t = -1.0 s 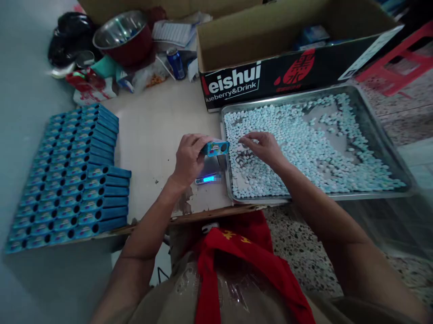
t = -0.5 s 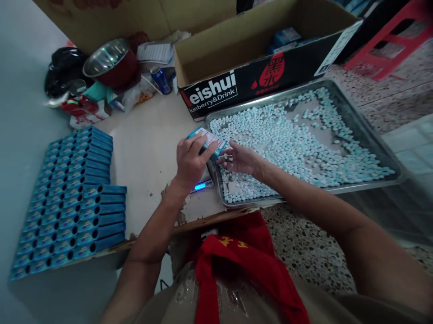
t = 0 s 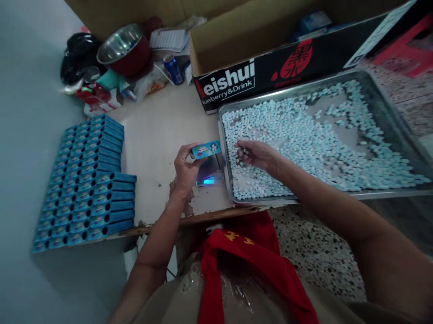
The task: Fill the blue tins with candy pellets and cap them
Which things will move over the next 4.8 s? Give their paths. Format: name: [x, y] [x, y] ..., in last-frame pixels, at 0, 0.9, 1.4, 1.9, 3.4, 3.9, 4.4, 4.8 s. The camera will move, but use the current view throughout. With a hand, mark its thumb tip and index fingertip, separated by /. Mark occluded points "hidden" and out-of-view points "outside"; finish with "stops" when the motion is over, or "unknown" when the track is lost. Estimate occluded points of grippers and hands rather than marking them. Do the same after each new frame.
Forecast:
blue candy tin: [205, 151] [202, 165] [202, 165] hidden [206, 161] stops
left hand: [209, 153]/[200, 145] [168, 174]/[158, 168] [173, 174]/[162, 166] unknown
right hand: [236, 141]/[236, 146] [258, 132]/[261, 137] unknown

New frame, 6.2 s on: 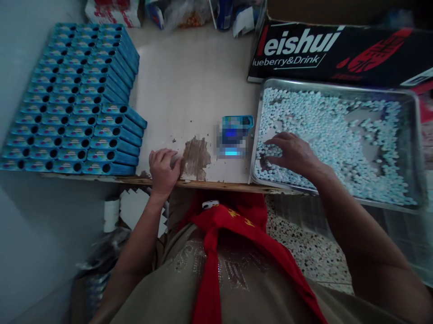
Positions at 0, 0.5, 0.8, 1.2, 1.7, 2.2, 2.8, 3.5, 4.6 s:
blue candy tin: [237, 126] [237, 126] [230, 131] [138, 97] [114, 103] stops
small digital scale: [232, 147] [232, 147] [232, 147] [232, 147] [232, 147] [232, 147] [232, 147] [229, 138] hidden
left hand: [179, 159]/[178, 155] [178, 158]/[178, 154] [183, 163]/[182, 158] [188, 168]/[184, 162] [181, 162]/[181, 158] [182, 160]/[181, 158] [183, 161]/[181, 157] [180, 158]/[181, 155] [190, 174]/[189, 163]
right hand: [268, 156]/[262, 147] [265, 141]/[260, 133] [223, 129]/[221, 118] [134, 96]/[129, 84] [172, 85]/[175, 92] [224, 164]/[221, 154] [222, 164]/[220, 156] [232, 157]/[230, 131] unknown

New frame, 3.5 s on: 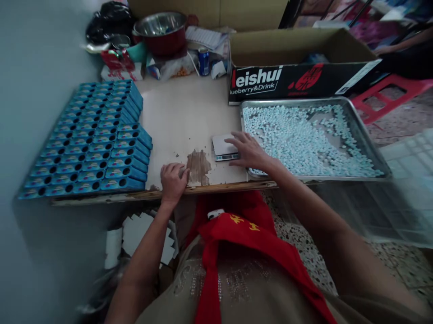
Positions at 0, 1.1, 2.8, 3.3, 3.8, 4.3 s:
small digital scale: [225, 147] hidden [209, 85] stops
red and steel bowl of caps: [162, 33] [162, 33] [162, 33] [162, 33] [160, 29] [182, 101]
left hand: [185, 170]/[185, 168] [195, 184]/[193, 174] [245, 72]/[243, 89] [145, 78]/[149, 96] [84, 134]/[89, 134] [163, 101]/[163, 101]

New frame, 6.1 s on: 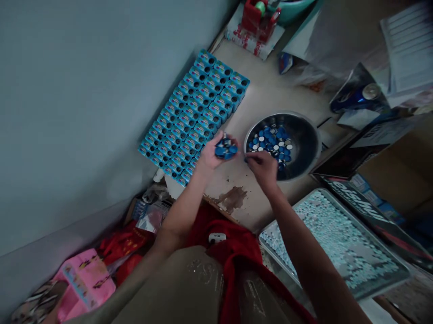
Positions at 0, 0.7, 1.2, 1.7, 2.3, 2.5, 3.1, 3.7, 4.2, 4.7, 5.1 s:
handful of blue caps: [226, 148] [197, 161] [207, 164] [196, 159] [199, 163] [192, 161] [189, 163] [183, 162] [184, 162] [183, 159] [180, 160]
left hand: [222, 134]/[228, 136] [196, 148]/[200, 150] [207, 152]/[213, 154] [191, 149]/[200, 146] [196, 153]/[203, 148] [189, 152]/[196, 147] [186, 151]/[191, 149] [180, 150]/[185, 148] [179, 150]/[182, 147] [178, 149]/[183, 144] [174, 149]/[179, 145]
right hand: [241, 156]/[237, 154] [224, 151]/[223, 146] [212, 150]/[207, 151] [223, 157]/[221, 154] [206, 157]/[202, 156] [213, 161]/[211, 159] [213, 158]/[214, 155] [210, 167]/[209, 167] [203, 163]/[205, 164] [206, 174]/[203, 177] [208, 173]/[203, 172]

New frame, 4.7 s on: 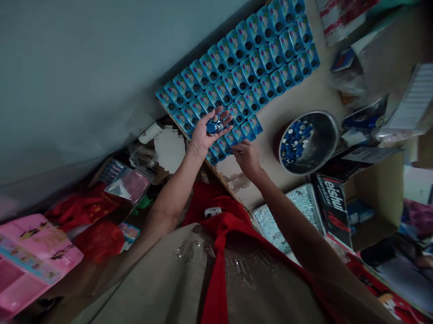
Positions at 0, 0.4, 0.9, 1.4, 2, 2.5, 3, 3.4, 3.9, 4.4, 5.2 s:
handful of blue caps: [215, 125] [213, 124] [215, 128] [219, 130] [209, 124] [206, 127] [203, 128] [200, 128] [203, 135] [213, 134] [228, 132]
left hand: [214, 110]/[221, 105] [212, 107]/[218, 105] [216, 113]/[221, 109] [219, 113]/[226, 111] [206, 107]/[214, 103] [201, 109]/[214, 111] unknown
right hand: [233, 149]/[229, 151] [232, 149]/[233, 146] [215, 129]/[211, 129] [222, 131]/[218, 131] [227, 156]/[225, 157] [225, 154]/[227, 151] [214, 132]/[209, 134] [219, 158]/[216, 160] [218, 149]/[221, 149] [219, 138]/[214, 135] [248, 104]/[255, 102]

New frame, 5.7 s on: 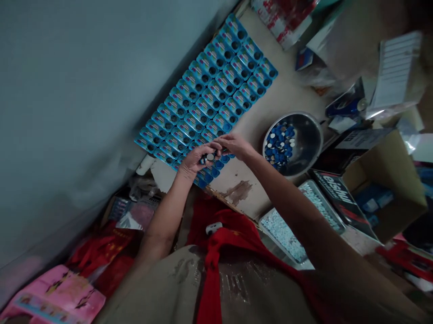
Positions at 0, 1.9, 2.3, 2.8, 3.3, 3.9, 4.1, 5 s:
handful of blue caps: [208, 157] [209, 162] [201, 159] [206, 166] [187, 163] [195, 167] [189, 168] [194, 167]
left hand: [215, 151]/[216, 146] [202, 148]/[214, 146] [193, 143]/[205, 141] [201, 148]/[210, 149] [178, 147]/[189, 144] [189, 152]/[195, 149] [182, 154]/[191, 148] [176, 148]/[193, 150]
right hand: [209, 138]/[217, 145] [222, 143]/[221, 141] [221, 137]/[221, 133] [214, 158]/[207, 160] [216, 144]/[215, 141] [203, 160]/[194, 160] [212, 151]/[207, 151] [189, 165]/[187, 166]

